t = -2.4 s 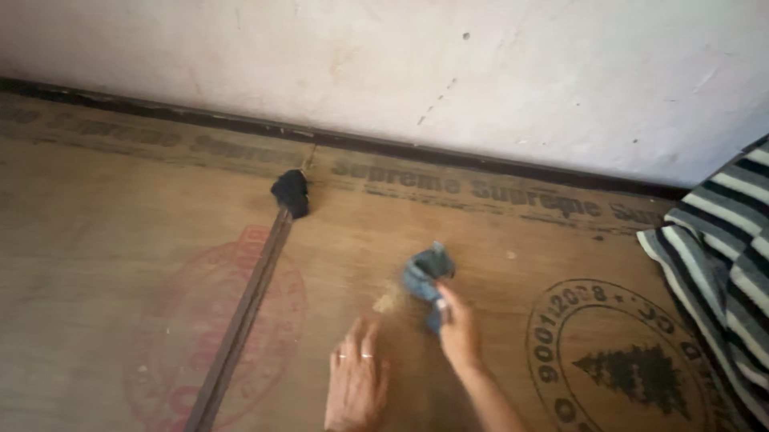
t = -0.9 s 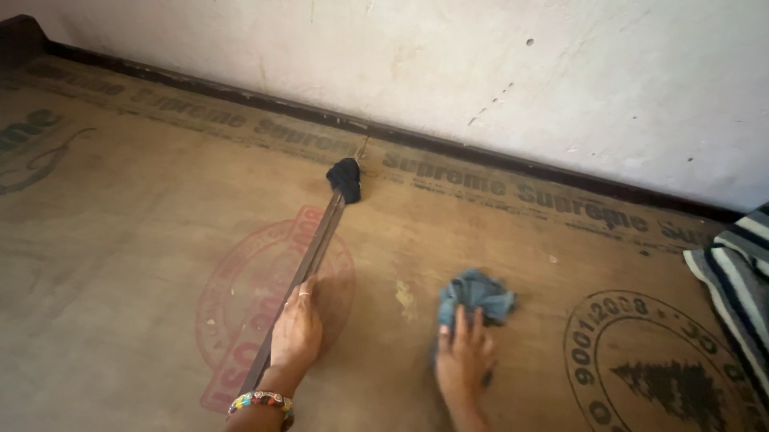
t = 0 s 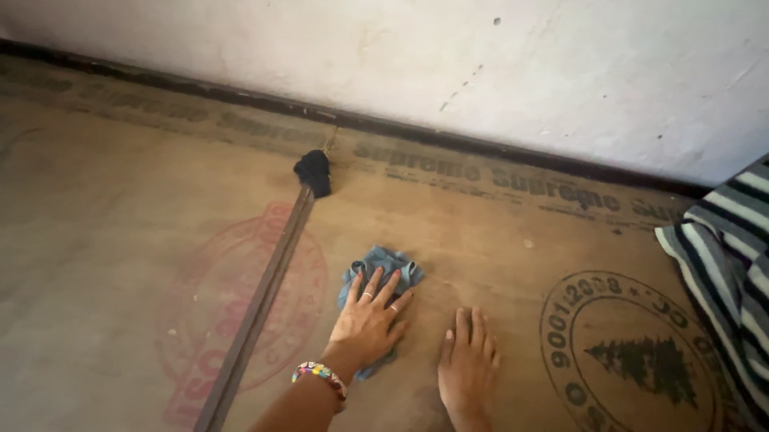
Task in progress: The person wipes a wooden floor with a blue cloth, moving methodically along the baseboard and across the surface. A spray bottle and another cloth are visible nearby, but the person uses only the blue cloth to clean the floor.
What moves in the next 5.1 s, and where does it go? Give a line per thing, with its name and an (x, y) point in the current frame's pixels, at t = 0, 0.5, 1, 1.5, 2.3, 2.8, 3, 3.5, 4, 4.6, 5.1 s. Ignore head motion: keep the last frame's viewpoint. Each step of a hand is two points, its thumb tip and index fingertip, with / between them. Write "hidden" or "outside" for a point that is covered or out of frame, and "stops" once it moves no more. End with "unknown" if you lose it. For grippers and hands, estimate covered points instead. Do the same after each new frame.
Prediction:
blue cloth: (379, 282) (316, 264) (337, 283) (309, 285) (360, 322) (320, 283) (296, 264) (421, 345) (336, 287) (454, 319) (621, 357)
left hand: (406, 324)/(410, 289) (313, 304)/(334, 272) (338, 310)/(364, 278) (320, 316)/(328, 280) (367, 352)/(395, 320) (319, 311)/(328, 280) (281, 282)/(291, 251) (436, 379)/(458, 342) (338, 310)/(355, 274) (442, 295)/(446, 291) (478, 325)/(466, 309)
right hand: (449, 332)/(464, 308) (449, 333)/(462, 308) (451, 334)/(463, 309) (450, 332)/(463, 308) (450, 329)/(462, 304) (451, 328)/(464, 304) (453, 329)/(466, 305) (454, 339)/(475, 301) (465, 333)/(473, 303) (456, 339)/(473, 307) (611, 355)/(646, 340)

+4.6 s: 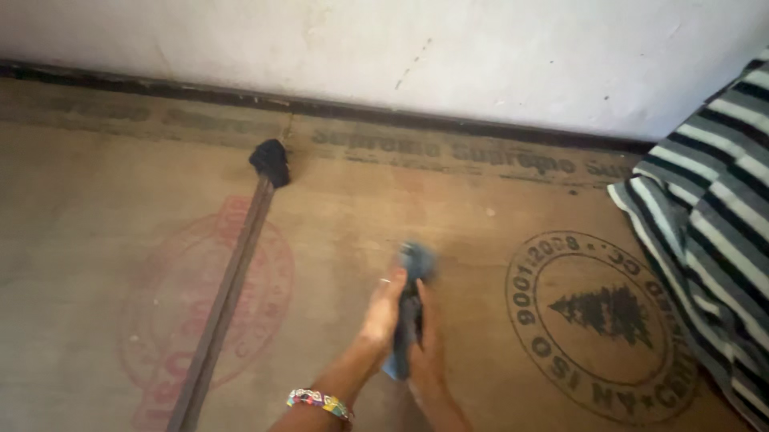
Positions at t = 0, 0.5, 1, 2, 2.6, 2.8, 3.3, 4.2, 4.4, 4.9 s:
blue cloth: (410, 300) (569, 321) (571, 313) (598, 305) (413, 273) (407, 286) (613, 297) (456, 257) (565, 268) (462, 261)
left hand: (397, 277)/(404, 274) (431, 304)/(422, 289) (416, 337)/(414, 308) (411, 334)/(411, 301) (424, 337)/(408, 292) (425, 339)/(408, 292) (421, 338)/(405, 300) (420, 338)/(405, 299) (419, 336)/(402, 296) (424, 335)/(410, 296)
right hand: (410, 319)/(425, 286) (560, 321)/(590, 303) (528, 326)/(550, 305) (572, 324)/(605, 301) (423, 323)/(421, 288) (437, 324)/(420, 290) (614, 315)/(635, 295) (478, 285)/(471, 260) (564, 294)/(579, 271) (450, 302)/(457, 276)

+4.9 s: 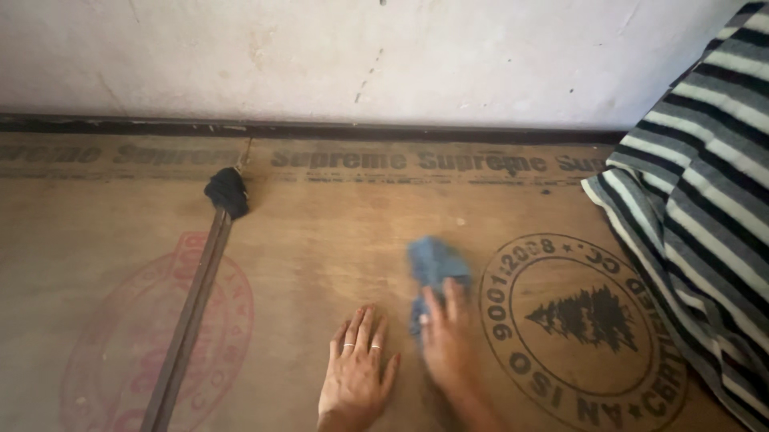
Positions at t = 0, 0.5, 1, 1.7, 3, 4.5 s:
blue cloth: (436, 274) (514, 280) (462, 288) (525, 294) (360, 288) (212, 326)
left hand: (397, 356)/(382, 315) (397, 356)/(381, 315) (396, 354)/(380, 314) (398, 353)/(380, 313) (370, 334)/(379, 302) (186, 377)/(211, 354)
right hand: (426, 317)/(431, 289) (520, 312)/(527, 284) (446, 333)/(447, 306) (494, 324)/(509, 299) (487, 341)/(499, 315) (491, 341)/(501, 321)

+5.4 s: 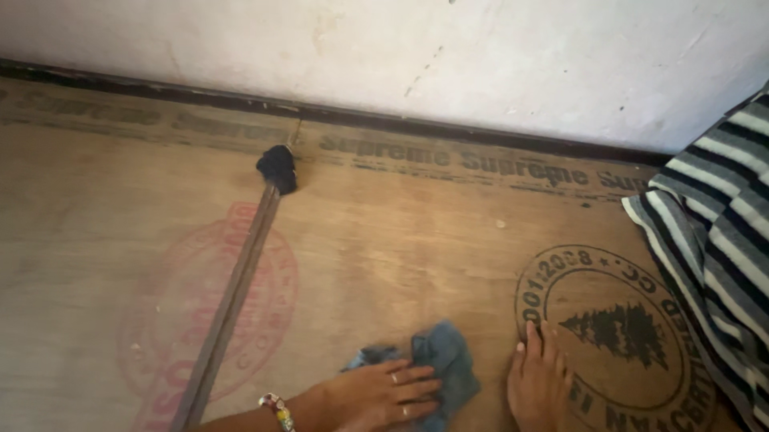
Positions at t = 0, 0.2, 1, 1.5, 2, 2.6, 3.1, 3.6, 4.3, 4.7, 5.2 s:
blue cloth: (430, 366) (406, 317) (529, 311) (535, 311) (508, 334) (508, 334) (508, 334) (514, 261) (649, 269) (515, 203) (645, 213)
left hand: (398, 414)/(431, 400) (375, 364)/(398, 345) (494, 353)/(525, 335) (488, 339)/(512, 326) (448, 292)/(446, 286) (434, 246)/(450, 245) (419, 271)/(427, 268) (439, 266)/(443, 260) (493, 232)/(488, 206) (465, 219)/(467, 193) (460, 213)/(454, 190)
right hand: (521, 346)/(534, 323) (521, 347)/(535, 323) (519, 356)/(543, 317) (525, 368)/(525, 323) (518, 296)/(497, 293) (498, 281)/(478, 265) (488, 303)/(473, 272) (504, 294)/(495, 274) (613, 273)/(644, 268) (485, 239)/(490, 214) (643, 237)/(659, 219)

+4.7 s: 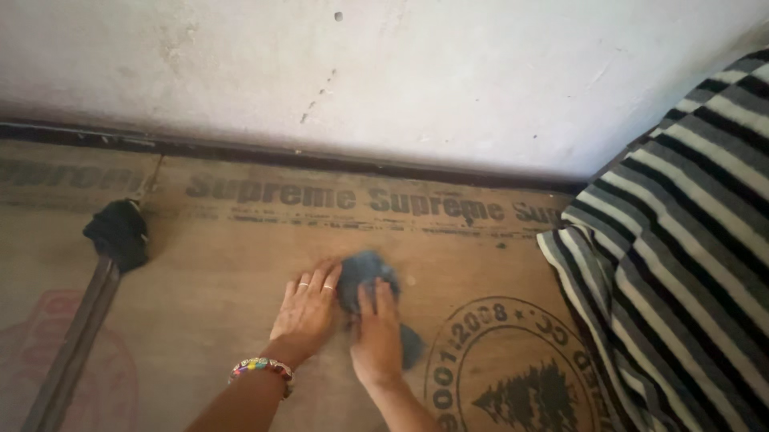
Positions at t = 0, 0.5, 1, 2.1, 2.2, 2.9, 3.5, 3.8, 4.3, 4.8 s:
blue cloth: (373, 294) (517, 287) (482, 273) (421, 321) (383, 306) (104, 309) (116, 287) (142, 258) (156, 216) (247, 193)
left hand: (332, 298)/(336, 265) (329, 289)/(323, 259) (328, 285)/(322, 257) (316, 290)/(317, 259) (311, 296)/(312, 259) (69, 311)/(93, 281) (85, 324)/(105, 277) (94, 327)/(111, 277) (106, 320)/(116, 273) (99, 306)/(108, 266)
right hand: (358, 317)/(364, 286) (521, 303)/(536, 283) (466, 287)/(485, 271) (413, 338)/(437, 322) (377, 323)/(401, 306) (218, 300)/(167, 293) (188, 308)/(133, 315) (203, 272)/(163, 282) (196, 249)/(158, 237) (273, 210)/(261, 187)

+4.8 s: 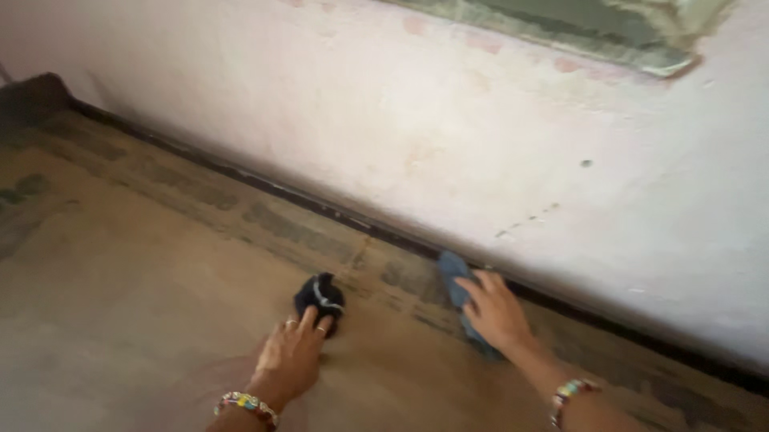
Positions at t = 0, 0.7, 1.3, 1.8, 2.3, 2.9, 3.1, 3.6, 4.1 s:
blue cloth: (466, 298) (640, 376) (373, 259) (420, 263) (358, 257) (451, 312) (441, 306) (336, 266) (670, 351)
left hand: (313, 355)/(325, 318) (333, 339)/(338, 306) (329, 358)/(340, 321) (323, 364)/(337, 326) (323, 367)/(338, 324) (323, 352)/(334, 319) (323, 351)/(334, 318) (317, 339)/(323, 320) (453, 344)/(451, 345)
right hand: (466, 304)/(460, 277) (609, 365)/(641, 362) (356, 275)/(364, 247) (412, 281)/(423, 250) (352, 280)/(353, 255) (476, 316)/(478, 291) (445, 337)/(454, 310) (348, 263)/(351, 250) (715, 361)/(719, 358)

